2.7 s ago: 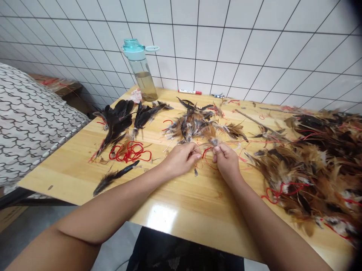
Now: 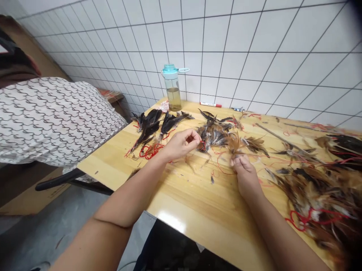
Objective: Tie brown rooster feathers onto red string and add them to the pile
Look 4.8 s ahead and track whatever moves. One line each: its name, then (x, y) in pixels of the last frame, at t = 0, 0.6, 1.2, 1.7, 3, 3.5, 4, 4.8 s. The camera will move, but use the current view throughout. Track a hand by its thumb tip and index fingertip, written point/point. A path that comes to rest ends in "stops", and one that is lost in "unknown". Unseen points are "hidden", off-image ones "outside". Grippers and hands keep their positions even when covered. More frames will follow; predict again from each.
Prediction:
bunch of brown rooster feathers: (234, 147) (222, 151) (224, 153) (220, 157) (233, 147) (228, 149) (222, 152) (236, 148)
short red string piece: (203, 143) (215, 158) (213, 158) (210, 159) hidden hidden hidden (211, 166)
slender brown feather: (189, 163) hidden hidden hidden (191, 166) (215, 154) (218, 154) hidden
left hand: (199, 142)/(197, 143) (209, 148)/(207, 149) (205, 146)/(204, 147) (214, 149)/(209, 150) (184, 161)/(188, 165) (219, 154)/(211, 153) (220, 155)/(215, 154) (206, 146)/(204, 145)
right hand: (233, 158)/(232, 168) (225, 161)/(224, 172) (226, 160)/(229, 172) (223, 170)/(223, 179) (232, 157)/(233, 165) (226, 157)/(225, 165) (220, 159)/(218, 166) (229, 157)/(229, 163)

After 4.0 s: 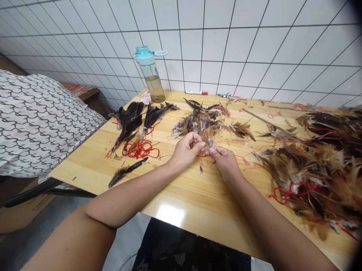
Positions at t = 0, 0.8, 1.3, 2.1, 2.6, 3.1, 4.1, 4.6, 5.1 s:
bunch of brown rooster feathers: (208, 141) (222, 134) (221, 134) (216, 136) (215, 136) (211, 138) (214, 137) stops
short red string piece: hidden (198, 156) (202, 157) (175, 154) (181, 172) stops
left hand: (206, 143)/(201, 143) (191, 136)/(190, 135) (190, 157)/(187, 157) (173, 150)/(178, 152) (187, 142)/(188, 142) (205, 144)/(200, 144) (188, 134)/(190, 132) (170, 127)/(171, 127) (165, 123)/(167, 124)
right hand: (208, 148)/(206, 155) (215, 144)/(217, 150) (215, 144)/(216, 150) (213, 146)/(213, 154) (212, 148)/(212, 156) (209, 149)/(207, 155) (209, 149)/(209, 155) stops

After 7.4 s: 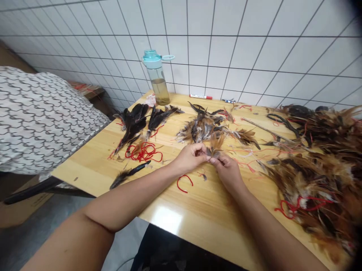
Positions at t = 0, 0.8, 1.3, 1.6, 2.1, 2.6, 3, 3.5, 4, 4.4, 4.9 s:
bunch of brown rooster feathers: (215, 144) (220, 143) (223, 143) (225, 142) (226, 141) (227, 141) (221, 141) (221, 141) (232, 141) (231, 141) (224, 142)
small dark feather: hidden hidden (191, 117) (180, 122) stops
left hand: (212, 158)/(205, 158) (186, 130)/(189, 130) (183, 120)/(186, 119) (174, 122)/(175, 117) (181, 132)/(183, 134) (213, 142)/(206, 142) (221, 152)/(213, 152) (220, 152)/(214, 152) (210, 152)/(216, 155) (208, 149)/(209, 152) (218, 150)/(216, 148)
right hand: (211, 158)/(214, 166) (216, 155)/(215, 161) (219, 154)/(218, 161) (219, 153)/(218, 161) (220, 152)/(219, 160) (222, 151)/(219, 158) (216, 155)/(216, 161) (216, 155)/(216, 161) (223, 150)/(225, 156) (224, 150)/(223, 156) (218, 153)/(219, 161)

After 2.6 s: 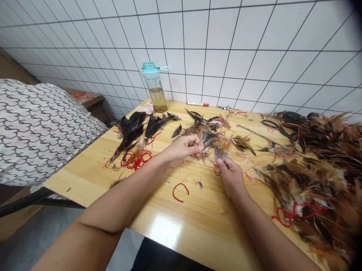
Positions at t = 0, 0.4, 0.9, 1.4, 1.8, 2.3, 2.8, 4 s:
left hand: (207, 150)/(201, 150) (215, 159)/(208, 159) (215, 160)/(210, 160) (206, 159)/(212, 162) (203, 156)/(205, 159) (213, 157)/(211, 155) (208, 152)/(210, 149) (195, 142)/(192, 138)

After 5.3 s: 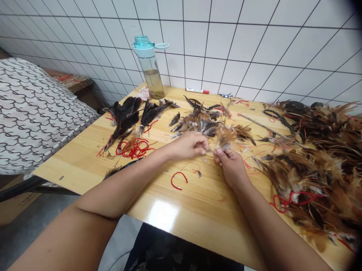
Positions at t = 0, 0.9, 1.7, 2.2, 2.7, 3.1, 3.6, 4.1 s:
bunch of brown rooster feathers: (225, 138) (216, 141) (218, 141) (216, 139) (217, 141) (222, 145) (218, 139) (217, 137)
left hand: (206, 152)/(208, 151) (209, 149)/(207, 152) (211, 151)/(209, 155) (206, 136)/(206, 134) (214, 149)/(210, 155) (214, 153)/(211, 158) (216, 150)/(207, 154) (218, 147)/(210, 151)
right hand: (215, 148)/(215, 156) (210, 153)/(215, 162) (209, 155)/(211, 161) (211, 152)/(209, 157) (212, 153)/(208, 159) (215, 156)/(208, 158) (211, 154)/(208, 158) (213, 151)/(214, 156)

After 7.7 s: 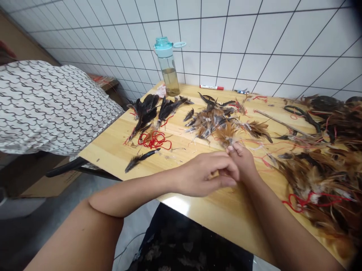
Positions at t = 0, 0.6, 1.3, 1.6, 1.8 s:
short red string piece: (165, 122) (165, 122) (193, 116) (220, 140) (217, 138)
left hand: (195, 146)/(195, 144) (162, 137)/(165, 138) (186, 115)/(186, 116) (214, 133)/(215, 135) (219, 139)/(220, 141)

